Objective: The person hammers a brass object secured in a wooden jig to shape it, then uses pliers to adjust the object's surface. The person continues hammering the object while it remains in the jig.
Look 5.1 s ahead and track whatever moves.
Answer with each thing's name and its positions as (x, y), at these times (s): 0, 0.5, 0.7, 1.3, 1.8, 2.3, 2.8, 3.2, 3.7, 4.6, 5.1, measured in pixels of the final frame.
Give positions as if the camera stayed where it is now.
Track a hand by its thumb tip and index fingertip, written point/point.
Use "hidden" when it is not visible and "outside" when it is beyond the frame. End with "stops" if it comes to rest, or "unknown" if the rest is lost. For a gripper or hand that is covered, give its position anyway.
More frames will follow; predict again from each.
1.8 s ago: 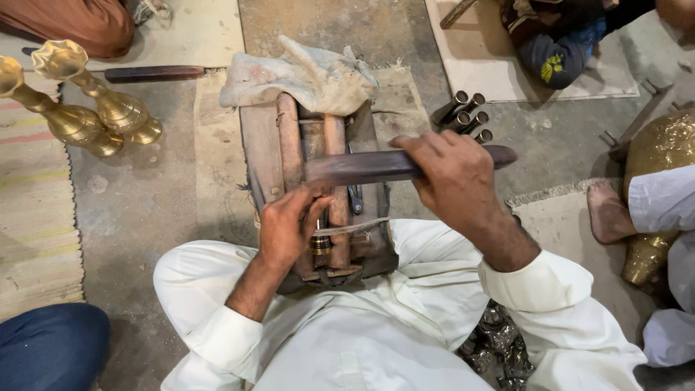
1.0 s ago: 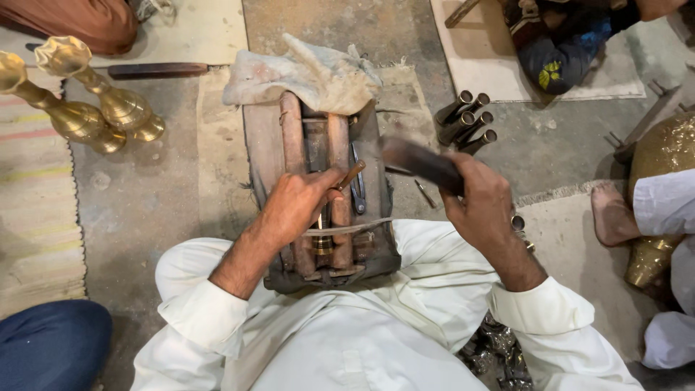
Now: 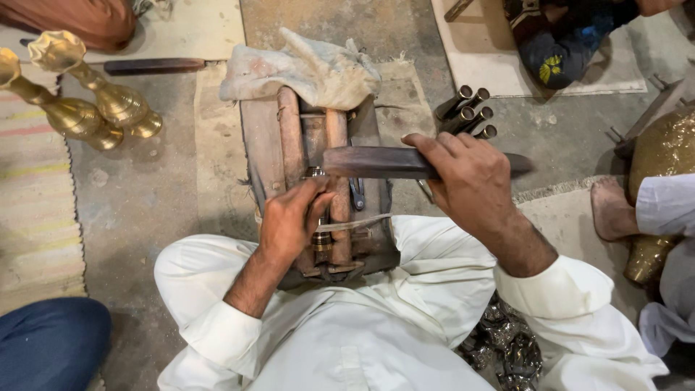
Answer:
dark wooden striking bar: (426, 164) (437, 167) (436, 175) (433, 195) (434, 217) (438, 182) (414, 134) (363, 131) (387, 147) (425, 137) (445, 157)
small thin chisel: (327, 184) (338, 180) (345, 181) (357, 187) (351, 184) (336, 187) (304, 182) (301, 196) (291, 185) (327, 176) (342, 171)
left hand: (330, 194)/(324, 178) (335, 192)/(333, 176) (338, 195)/(339, 177) (343, 197)/(353, 182) (337, 198)/(351, 179) (330, 199)/(332, 182) (318, 193)/(307, 185) (316, 200)/(300, 201) (306, 190)/(294, 186) (330, 187)/(323, 169) (338, 184)/(339, 165)
right hand: (423, 171)/(408, 137) (440, 179)/(428, 147) (437, 186)/(432, 157) (433, 205)/(437, 181) (433, 227)/(430, 199) (438, 193)/(437, 160) (406, 134)/(378, 113) (360, 133)/(329, 109) (392, 161)/(375, 135) (435, 152)/(426, 120) (443, 169)/(436, 139)

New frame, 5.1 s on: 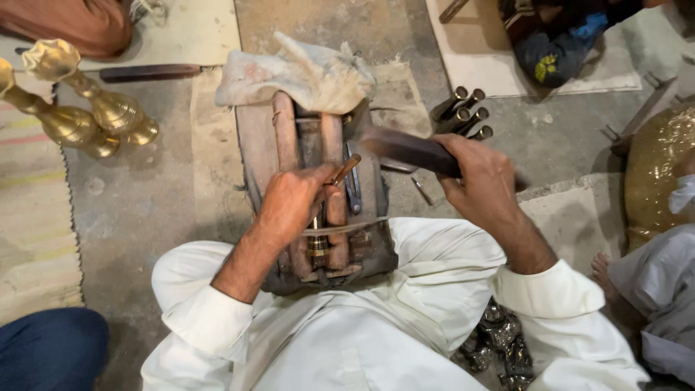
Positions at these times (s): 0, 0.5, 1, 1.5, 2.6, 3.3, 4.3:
dark wooden striking bar: (442, 159) (447, 177) (440, 187) (441, 199) (401, 130) (410, 136) (421, 191)
small thin chisel: (340, 175) (351, 174) (354, 179) (357, 184) (298, 185) (297, 190) (294, 166)
left hand: (336, 188)/(336, 169) (339, 188)/(342, 176) (342, 195)/(347, 175) (343, 196)/(353, 178) (315, 191)/(301, 184) (317, 194)/(300, 190) (305, 187)/(299, 166)
right hand: (440, 171)/(432, 141) (438, 191)/(444, 168) (440, 199)/(442, 169) (434, 206)/(441, 181) (386, 137)/(364, 118) (389, 142)/(373, 119) (403, 208)/(407, 188)

